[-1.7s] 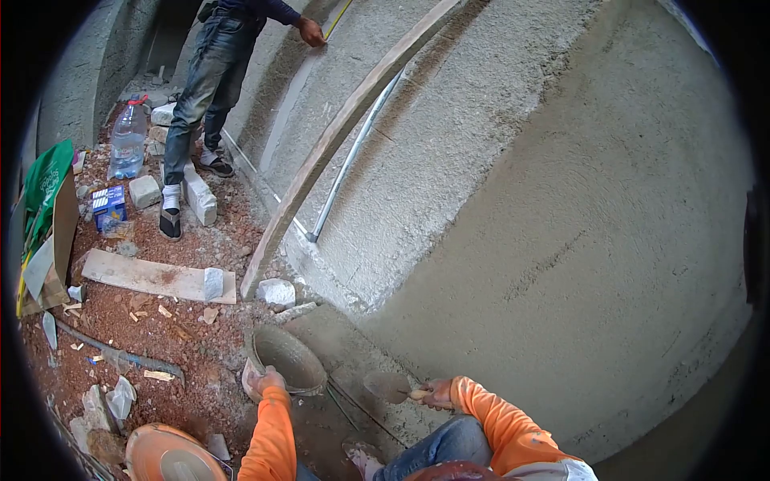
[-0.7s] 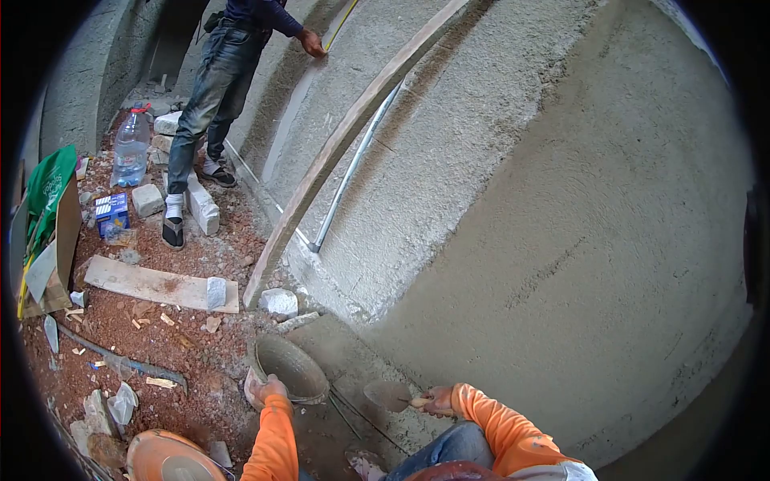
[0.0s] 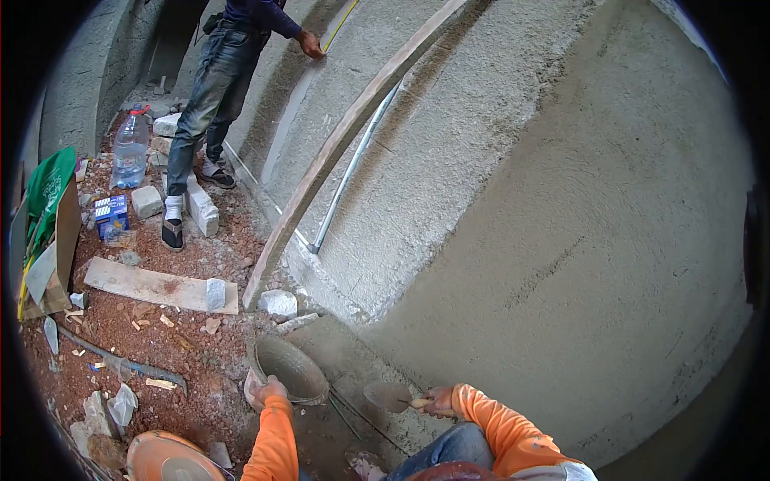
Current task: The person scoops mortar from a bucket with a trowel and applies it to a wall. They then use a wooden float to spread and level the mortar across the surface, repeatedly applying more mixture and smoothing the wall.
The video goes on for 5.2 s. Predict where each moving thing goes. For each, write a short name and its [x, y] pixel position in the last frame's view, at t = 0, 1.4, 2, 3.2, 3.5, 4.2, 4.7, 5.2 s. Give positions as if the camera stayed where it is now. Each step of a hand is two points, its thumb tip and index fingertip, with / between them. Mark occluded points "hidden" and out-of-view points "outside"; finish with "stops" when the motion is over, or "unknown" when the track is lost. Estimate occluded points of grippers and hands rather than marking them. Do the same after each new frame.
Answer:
mortar-coated bucket: [290, 370] [289, 368] [289, 370] [290, 372] [291, 370] [295, 366] [332, 378] [320, 386]
trowel with wooden handle: [399, 398] [400, 399] [401, 400] [401, 399] [400, 400] [423, 401] [488, 458] [374, 415]
left hand: [272, 377]/[252, 378] [271, 377]/[253, 382] [271, 376]/[253, 379] [269, 377]/[253, 381] [270, 375]/[257, 380] [273, 374]/[256, 373] [314, 373]/[303, 373] [301, 384]/[292, 383]
right hand: [421, 410]/[421, 408] [421, 411]/[423, 408] [422, 411]/[423, 409] [423, 412]/[424, 410] [421, 412]/[422, 409] [439, 413]/[449, 414] [490, 476]/[499, 468] [383, 430]/[385, 432]

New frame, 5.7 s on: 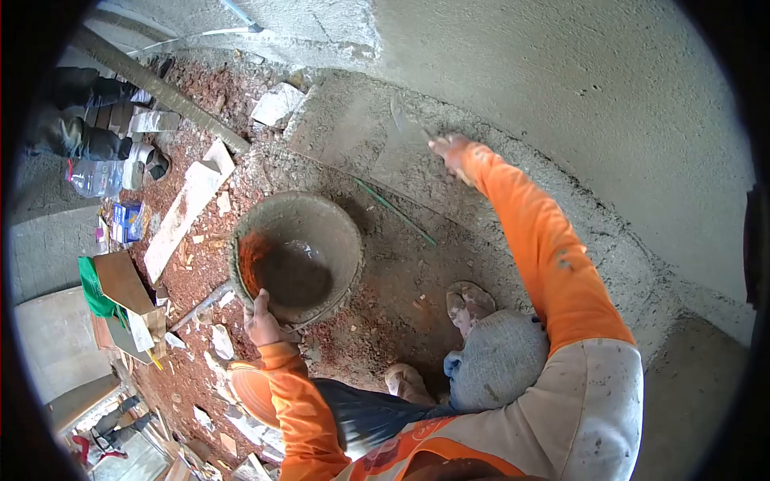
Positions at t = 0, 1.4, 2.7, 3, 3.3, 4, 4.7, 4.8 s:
mortar-coated bucket: [297, 260] [330, 245] [356, 254] [351, 248] [342, 245] [376, 252] [370, 260] [374, 261]
trowel with wooden handle: [411, 124] [466, 158] [482, 173] [431, 187] [489, 163] [496, 211] [533, 213] [552, 228]
left hand: [259, 290]/[260, 296] [288, 271]/[285, 272] [310, 271]/[309, 279] [302, 268]/[301, 268] [293, 269]/[297, 272] [325, 270]/[326, 272] [323, 285]/[327, 287] [326, 284]/[330, 288]
right hand: [428, 148]/[438, 146] [480, 179]/[492, 172] [495, 228]/[503, 213] [444, 232]/[451, 218] [478, 209]/[487, 189] [509, 268]/[512, 245] [513, 252]/[518, 241] [533, 261]/[533, 257]

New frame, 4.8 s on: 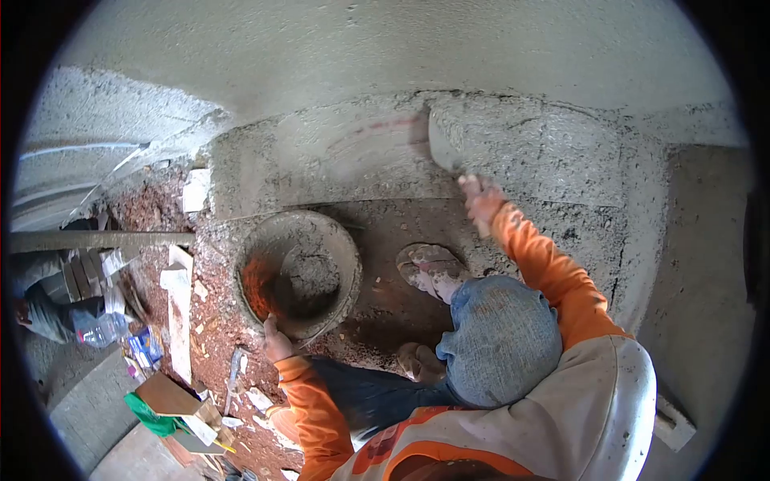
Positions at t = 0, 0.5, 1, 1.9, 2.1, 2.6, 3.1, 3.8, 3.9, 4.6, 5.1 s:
mortar-coated bucket: [298, 275] [324, 266] [330, 253] [359, 247] [355, 246] [366, 250] [393, 212] [394, 203] [394, 204] [380, 207] [397, 203]
trowel with wooden handle: [450, 150] [445, 125] [360, 213] [409, 193] [454, 167] [531, 143] [599, 187] [588, 151] [564, 154] [537, 119] [439, 182]
left hand: [269, 313]/[276, 315] [279, 300]/[285, 302] [281, 275]/[283, 278] [304, 267]/[304, 265] [299, 272]/[300, 274] [302, 277]/[305, 281] [332, 232]/[322, 235] [330, 217]/[323, 228] [335, 217]/[321, 229] [319, 228]/[310, 233] [339, 219]/[321, 227]
right hand: [448, 193]/[452, 188] [476, 141]/[479, 129] [429, 225]/[414, 206] [471, 232]/[461, 209] [479, 194]/[471, 185] [551, 175]/[563, 170] [573, 209]/[572, 215] [564, 172]/[562, 176] [537, 207]/[540, 203] [536, 119]/[526, 122] [488, 245]/[496, 223]

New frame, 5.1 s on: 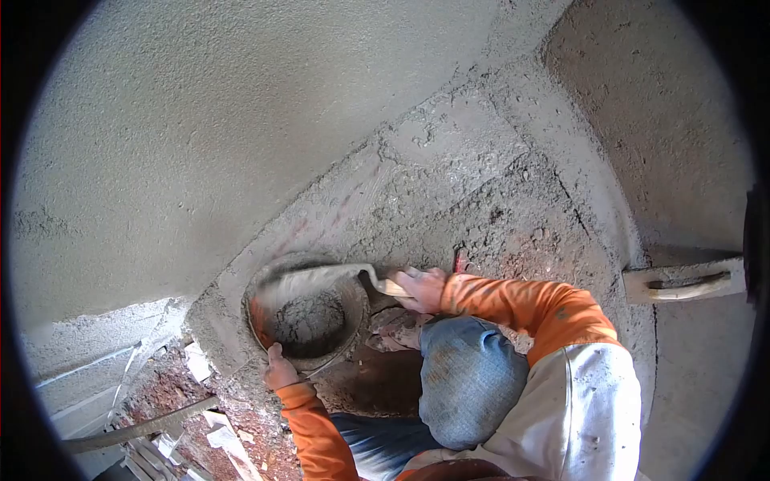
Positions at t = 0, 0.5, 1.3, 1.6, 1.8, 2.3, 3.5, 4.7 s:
mortar-coated bucket: [307, 313] [303, 320] [303, 334] [301, 349] [306, 341] [299, 351] stops
trowel with wooden handle: [327, 277] [416, 148] [335, 220] [288, 315] [292, 355] [300, 363] [264, 390] [220, 393]
small clear plastic cup: hidden hidden hidden hidden outside outside outside [265, 412]
left hand: [280, 346]/[277, 355] [273, 357]/[274, 360] [283, 375]/[286, 375] [271, 391]/[292, 393] [279, 389]/[299, 392] [282, 407]/[300, 403] outside [255, 438]/[262, 423]
right hand: [401, 294]/[396, 273] [403, 206]/[407, 188] [369, 270]/[375, 264] [331, 314]/[327, 293] [321, 352]/[315, 337] [316, 356]/[297, 346] [291, 386]/[269, 367] [257, 405]/[244, 364]

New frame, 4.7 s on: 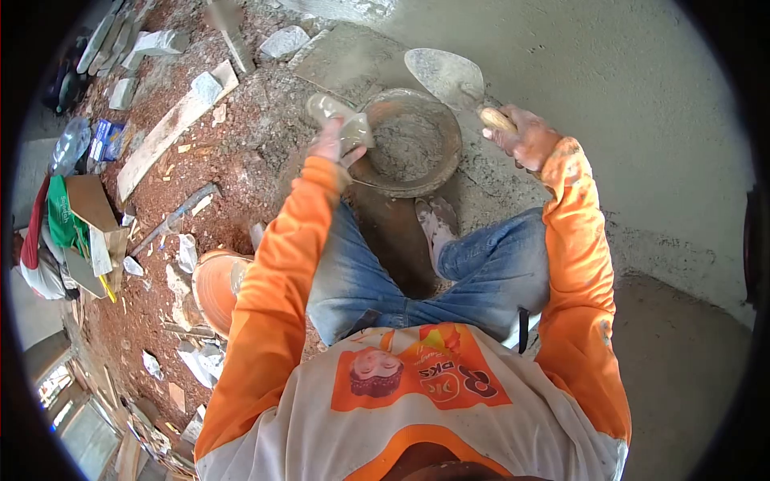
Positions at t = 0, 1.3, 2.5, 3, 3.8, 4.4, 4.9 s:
trowel with wooden handle: [457, 87] [405, 127] [411, 149] [427, 157] [424, 150] [416, 173] [410, 157]
small clear plastic cup: [340, 121] [248, 282] stops
left hand: [337, 116]/[339, 121] [327, 136]/[319, 151] [339, 124]/[352, 142] [339, 125]/[352, 142] [339, 129]/[352, 145] stops
right hand: [486, 130]/[497, 115] [445, 150]/[448, 144] [459, 169]/[449, 153] [455, 181]/[465, 181] [461, 177]/[460, 165] [438, 201]/[439, 202] [441, 184]/[436, 171]

